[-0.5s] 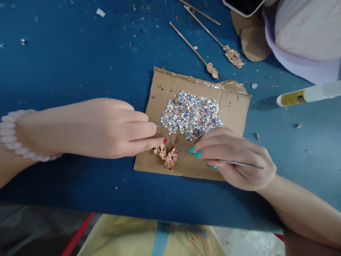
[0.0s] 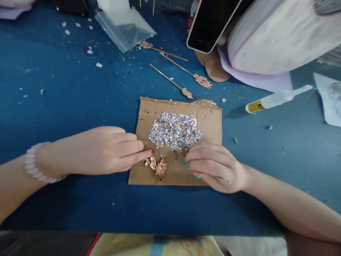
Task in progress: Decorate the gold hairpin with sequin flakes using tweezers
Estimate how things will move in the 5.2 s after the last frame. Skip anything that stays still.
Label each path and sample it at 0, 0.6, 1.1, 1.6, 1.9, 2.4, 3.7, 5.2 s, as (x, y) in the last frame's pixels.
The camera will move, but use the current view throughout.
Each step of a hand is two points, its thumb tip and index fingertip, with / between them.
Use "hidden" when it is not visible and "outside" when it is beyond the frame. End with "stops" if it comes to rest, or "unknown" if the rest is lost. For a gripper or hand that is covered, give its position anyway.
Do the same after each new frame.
metal tweezers: (205, 170) (218, 143) (218, 145) (214, 163) (212, 163) (209, 166) (207, 168) (206, 164)
left hand: (134, 156)/(151, 155) (133, 152)/(149, 154) (130, 150)/(148, 155) (129, 153)/(145, 157) (131, 152)/(145, 158) (132, 154)/(147, 159) (134, 154)/(148, 156) (136, 155)/(150, 156)
right hand: (194, 173)/(190, 173) (207, 141)/(200, 145) (210, 145)/(200, 149) (205, 163)/(198, 166) (202, 161)/(196, 166) (197, 166)/(192, 167) (194, 166)/(189, 168) (193, 161)/(187, 168)

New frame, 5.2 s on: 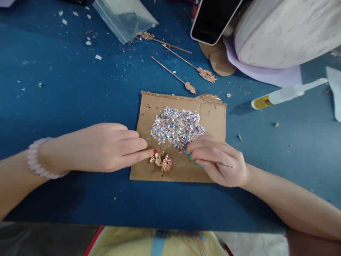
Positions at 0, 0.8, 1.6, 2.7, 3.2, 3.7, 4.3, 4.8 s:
metal tweezers: (209, 161) (205, 181) (207, 172) (198, 138) (205, 134) (203, 129) (201, 131) (201, 133)
right hand: (196, 158)/(189, 164) (188, 172)/(184, 170) (191, 168)/(186, 164) (191, 135)/(179, 133) (197, 132)/(197, 129) (192, 127)/(196, 130) (188, 129)/(192, 137) (188, 131)/(195, 142)

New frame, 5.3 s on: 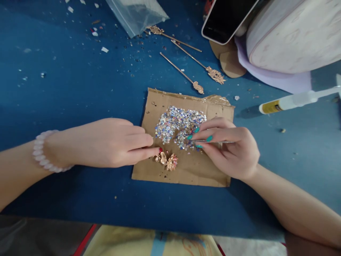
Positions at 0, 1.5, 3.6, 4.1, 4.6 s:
metal tweezers: (209, 141) (198, 160) stops
right hand: (195, 138)/(203, 150) (197, 157)/(197, 167) (197, 158)/(195, 167) (197, 158)/(200, 172) (197, 157)/(196, 170)

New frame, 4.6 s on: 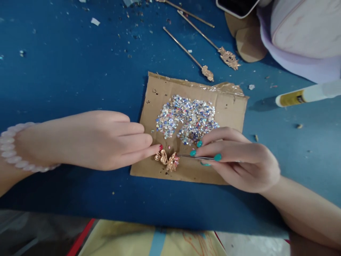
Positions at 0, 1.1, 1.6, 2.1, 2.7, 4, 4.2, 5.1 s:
gold flower hairpin: (164, 158) (163, 152) (165, 143) (164, 138) (162, 149) hidden hidden outside
metal tweezers: (202, 158) (226, 120) (217, 114) (220, 112) (225, 111) (228, 104) (227, 104) (225, 106)
cardboard sheet with sequin flakes: (189, 130) (189, 130) (189, 130) (189, 130) (189, 130) (175, 141) stops
left hand: (144, 141)/(156, 144) (144, 143)/(156, 141) (149, 139)/(166, 135) (149, 137)/(167, 129) (149, 144)/(162, 138) (103, 38)/(112, 51) (98, 13)/(85, 8) (111, 23)/(99, 7)
right hand: (202, 153)/(201, 169) (218, 122)/(232, 104) (211, 114)/(227, 100) (211, 111)/(225, 92) (223, 111)/(241, 95) (220, 104)/(233, 95) (218, 104)/(232, 94) (217, 104)/(230, 96)

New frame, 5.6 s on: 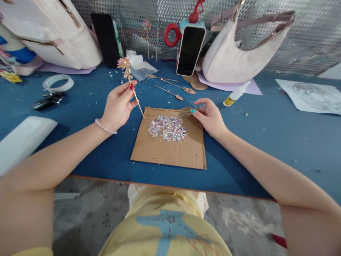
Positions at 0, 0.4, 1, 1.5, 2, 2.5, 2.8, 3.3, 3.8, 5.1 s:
gold flower hairpin: (129, 78) (132, 78) (130, 78) (140, 82) (138, 82) (130, 81) (128, 83) (129, 85) (125, 85) (146, 106)
metal tweezers: (192, 110) (192, 110) (192, 111) (192, 111) (190, 126) (182, 140) (183, 139) (175, 156) (170, 166) (177, 165)
cardboard sheet with sequin flakes: (171, 137) (171, 137) (171, 137) (175, 141) (174, 140) (173, 137) (178, 136) stops
left hand: (135, 84)/(133, 83) (140, 88)/(136, 83) (139, 87)/(135, 83) (145, 93)/(144, 90) (146, 93)/(144, 89) (140, 88)/(137, 87) (136, 88)/(136, 86) (137, 89)/(136, 92) (135, 89)/(136, 86) (154, 120)/(146, 118)
right hand: (187, 110)/(193, 105) (187, 110)/(193, 105) (187, 111)/(193, 105) (187, 111)/(193, 106) (185, 130)/(185, 119) (180, 141)/(176, 130) (177, 143)/(176, 132) (174, 158)/(171, 147) (167, 169)/(162, 156) (174, 168)/(169, 157)

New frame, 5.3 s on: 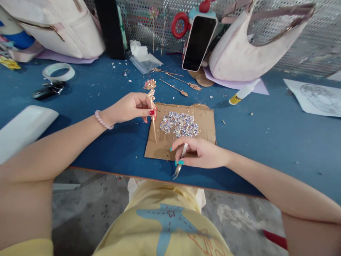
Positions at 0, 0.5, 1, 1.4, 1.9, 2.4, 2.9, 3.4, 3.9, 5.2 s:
gold flower hairpin: (152, 100) (154, 99) (157, 107) (161, 117) (163, 123) (160, 141) (159, 142) (159, 141) (157, 142) (156, 145)
metal tweezers: (180, 161) (180, 161) (179, 161) (186, 148) (199, 140) (197, 132) (191, 131) (192, 132) (193, 131) (196, 134)
left hand: (158, 116)/(150, 113) (161, 117)/(152, 115) (164, 124)/(155, 123) (160, 130)/(157, 125) (164, 139)/(159, 132) (155, 153)/(167, 144) (157, 154)/(167, 146) (155, 153)/(167, 146) (152, 153)/(168, 147) (153, 156)/(166, 144)
right hand: (176, 164)/(170, 152) (176, 164)/(171, 153) (176, 163)/(173, 152) (185, 148)/(179, 132) (193, 143)/(182, 132) (186, 137)/(185, 138) (182, 134)/(180, 136) stops

